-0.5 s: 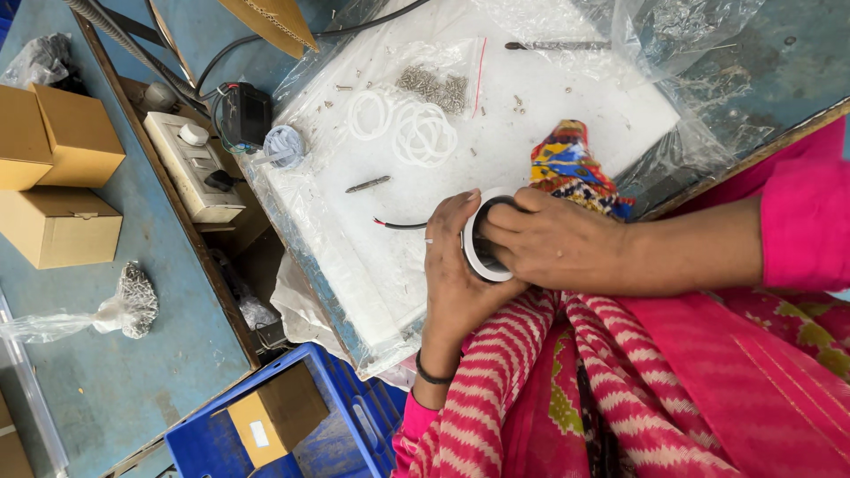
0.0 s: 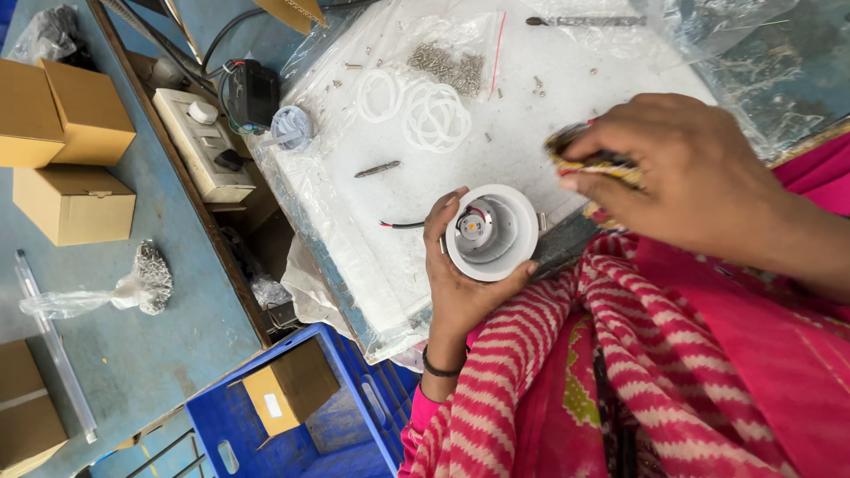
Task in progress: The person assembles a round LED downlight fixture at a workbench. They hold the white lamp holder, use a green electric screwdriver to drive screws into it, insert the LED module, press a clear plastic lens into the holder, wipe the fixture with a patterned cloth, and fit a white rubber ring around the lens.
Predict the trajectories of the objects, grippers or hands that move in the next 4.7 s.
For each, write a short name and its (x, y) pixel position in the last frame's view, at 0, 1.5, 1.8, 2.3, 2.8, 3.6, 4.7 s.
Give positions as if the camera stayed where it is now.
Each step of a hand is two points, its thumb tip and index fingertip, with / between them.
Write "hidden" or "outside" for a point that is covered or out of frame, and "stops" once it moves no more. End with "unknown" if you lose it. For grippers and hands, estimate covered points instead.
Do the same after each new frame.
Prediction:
white round lamp holder with wire: (489, 232) (497, 223) (498, 225) (501, 229) (474, 226) (510, 263) (461, 194)
multicolored patterned cloth: (598, 162) (586, 146) (592, 157) (597, 171) (571, 281) (646, 202) (647, 127)
left hand: (531, 266)/(455, 200) (531, 266)/(490, 176) (532, 262)/(488, 183) (534, 256)/(504, 198) (531, 247)/(513, 216) (576, 292)/(463, 239) (512, 215)/(421, 169)
right hand: (568, 190)/(569, 167) (541, 228)/(525, 204) (540, 241)/(527, 217) (533, 259)/(521, 237) (540, 261)/(518, 251) (635, 180)/(592, 162) (590, 107)/(580, 55)

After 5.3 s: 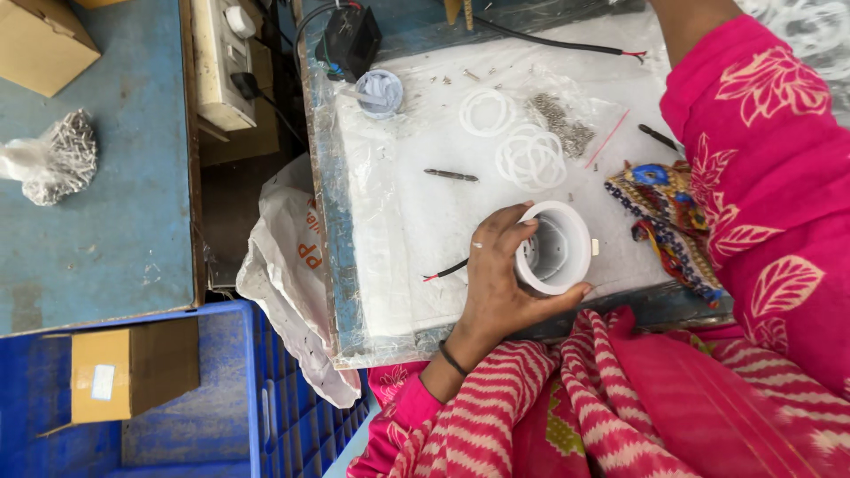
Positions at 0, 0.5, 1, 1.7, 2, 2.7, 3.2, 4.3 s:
white round lamp holder with wire: (550, 247) (559, 253) (567, 243) stops
clear plastic lens: hidden (638, 31) (449, 125) (498, 158) (505, 165) (492, 171) (510, 193) (471, 151)
white rubber ring: hidden hidden hidden (570, 135) (558, 138) (545, 140) (549, 147) (536, 134)
left hand: (581, 287)/(532, 221) (594, 318)/(545, 232) (415, 92)/(445, 83) (531, 147)/(536, 136) (545, 166)/(548, 154) (509, 150)/(525, 143) (526, 165)/(544, 160) (509, 140)/(507, 140)
right hand: (596, 52)/(617, 30) (639, 50)/(644, 21) (555, 115)/(550, 103) (576, 124)/(573, 112) (570, 133)/(566, 121) (560, 133)/(558, 123) stops

